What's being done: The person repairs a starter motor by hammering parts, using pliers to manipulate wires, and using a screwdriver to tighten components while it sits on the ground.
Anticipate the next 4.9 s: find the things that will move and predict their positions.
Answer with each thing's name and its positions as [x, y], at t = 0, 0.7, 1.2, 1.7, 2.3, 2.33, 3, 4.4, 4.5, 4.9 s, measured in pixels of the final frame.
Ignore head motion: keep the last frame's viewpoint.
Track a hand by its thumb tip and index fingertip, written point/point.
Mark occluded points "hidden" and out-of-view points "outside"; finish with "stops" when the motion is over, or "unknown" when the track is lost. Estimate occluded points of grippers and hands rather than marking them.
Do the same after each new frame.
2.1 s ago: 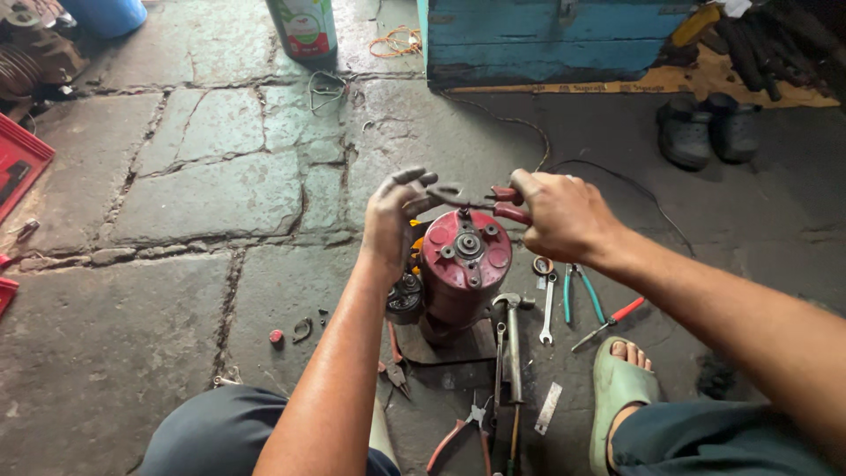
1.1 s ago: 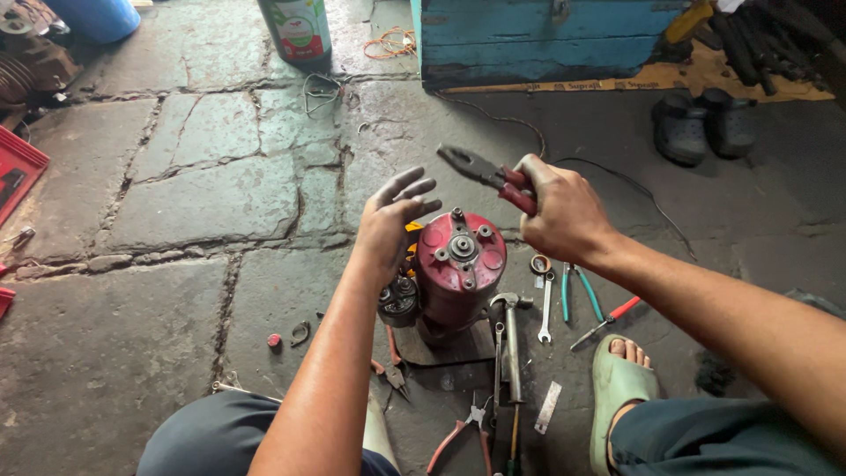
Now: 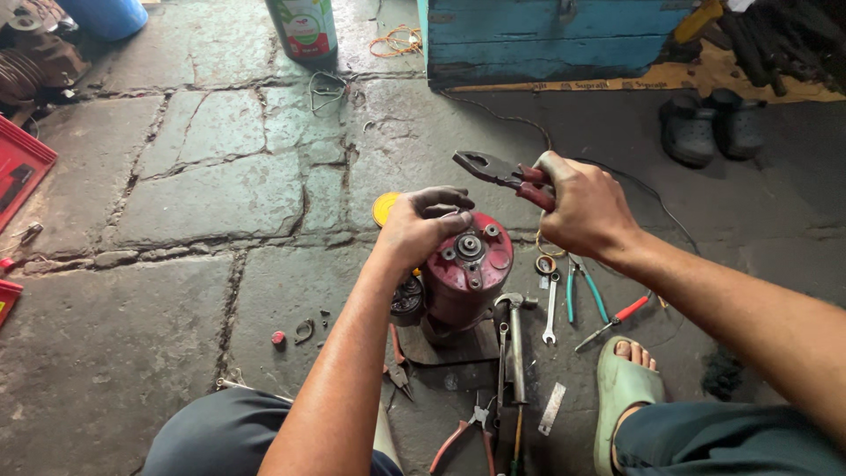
red-handled combination pliers: [513, 178] [509, 183] [507, 184] [510, 182] [514, 185] [512, 186] [513, 168] [513, 183] [528, 160] [513, 178]
left hand: [468, 218]/[468, 199] [466, 219]/[469, 206] [466, 216]/[466, 201] [446, 203]/[452, 179] [474, 218]/[464, 201] [474, 217]/[466, 201] [435, 195]/[420, 157] [451, 203]/[444, 181] [465, 215]/[455, 196] [466, 217]/[464, 205]
right hand: [530, 198]/[537, 181] [535, 205]/[534, 183] [531, 206]/[531, 184] [534, 203]/[534, 187] [545, 216]/[537, 193] [545, 216]/[536, 193] [534, 199]/[524, 182] [549, 218]/[534, 196] [556, 208]/[540, 190] [549, 215]/[533, 193]

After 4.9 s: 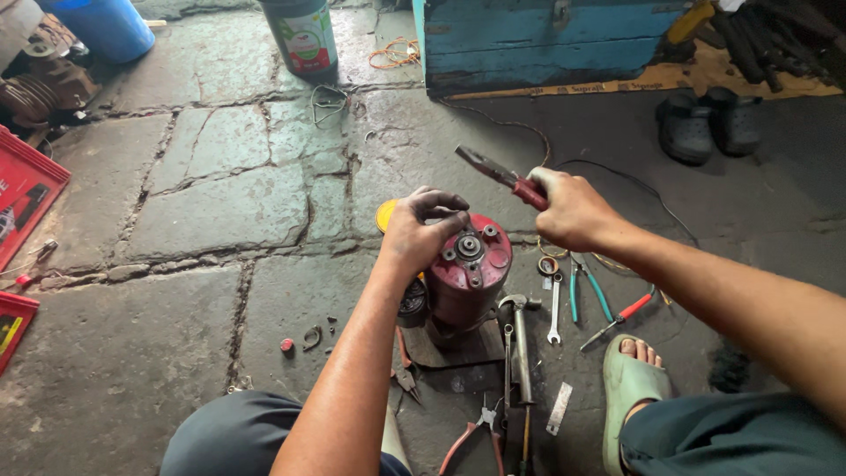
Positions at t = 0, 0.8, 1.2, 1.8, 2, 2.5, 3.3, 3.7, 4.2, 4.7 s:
red-handled combination pliers: [512, 181] [517, 177] [510, 187] [510, 168] [515, 191] [521, 184] [526, 174] [521, 180] [524, 158] [521, 175]
left hand: [466, 220]/[464, 209] [464, 214]/[456, 199] [468, 222]/[468, 206] [431, 202]/[390, 166] [444, 202]/[425, 177] [469, 222]/[467, 209] [454, 210]/[443, 192] [466, 220]/[464, 211] [414, 178]/[412, 166] [468, 220]/[463, 208]
right hand: [547, 216]/[532, 195] [551, 217]/[538, 198] [547, 226]/[536, 209] [539, 221]/[519, 200] [553, 225]/[535, 211] [553, 222]/[543, 206] [556, 219]/[547, 202] [551, 225]/[540, 208] [531, 222]/[514, 200] [544, 223]/[535, 207]

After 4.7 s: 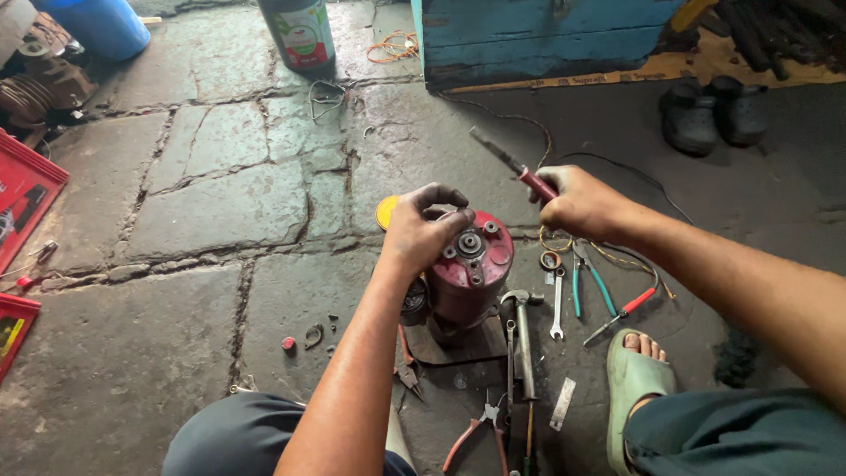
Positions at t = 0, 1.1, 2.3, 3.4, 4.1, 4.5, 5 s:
red-handled combination pliers: [521, 171] [547, 147] [495, 182] [509, 178] [511, 180] [523, 143] [501, 185]
left hand: [467, 217]/[462, 204] [457, 213]/[445, 192] [402, 174]/[407, 164] [460, 209]/[465, 201] [462, 218]/[468, 206] [387, 169]/[373, 155] [384, 168]/[377, 153]
right hand: [545, 218]/[535, 202] [552, 197]/[552, 190] [534, 220]/[515, 197] [542, 219]/[531, 201] [546, 220]/[536, 203] [539, 212]/[523, 191] [543, 220]/[520, 200]

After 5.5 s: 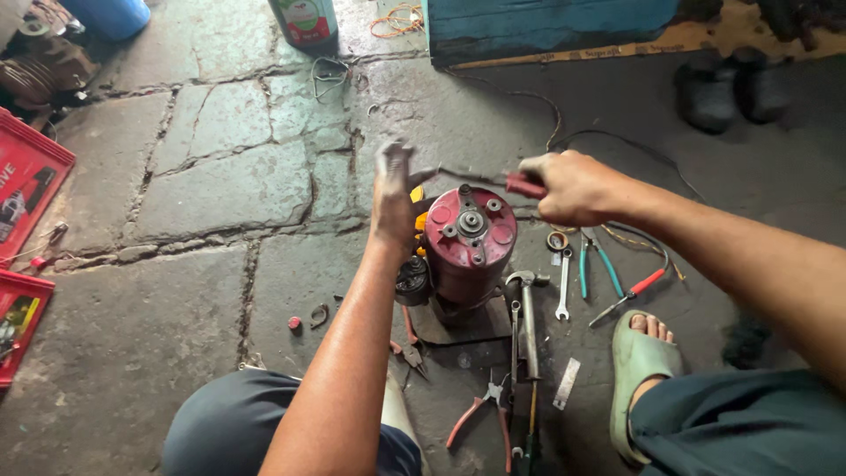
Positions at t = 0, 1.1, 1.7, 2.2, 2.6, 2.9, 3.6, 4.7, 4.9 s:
red-handled combination pliers: [505, 181] [522, 150] [515, 138] [530, 134] [524, 147] [530, 159] [551, 167] [565, 136] [535, 196]
left hand: [404, 152]/[405, 141] [460, 194]/[466, 182] [409, 183]/[418, 157] [466, 197]/[462, 181] [461, 196]/[469, 183] [440, 184]/[456, 156] [427, 176]/[423, 140] [466, 194]/[466, 181] [466, 192]/[468, 181]
right hand: [550, 202]/[527, 179] [559, 189]/[547, 172] [548, 188]/[531, 166] [558, 177]/[546, 159] [561, 186]/[542, 161] [562, 193]/[546, 164] [567, 194]/[548, 167] [581, 176]/[576, 158] [565, 185]/[557, 172]

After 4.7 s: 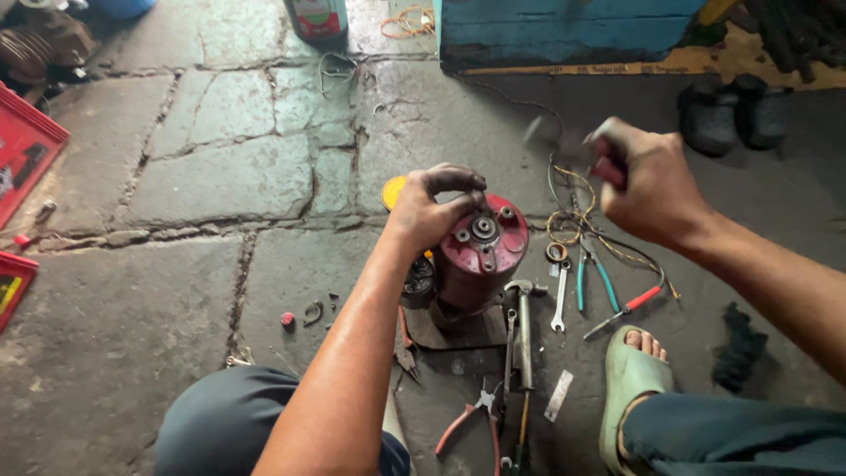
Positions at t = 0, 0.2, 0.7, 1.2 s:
red-handled combination pliers: [582, 149] [548, 206] [596, 150] [567, 174]
right hand: [596, 189]/[592, 172] [579, 198]/[572, 184] [613, 189]/[597, 174] [597, 186]/[583, 171]

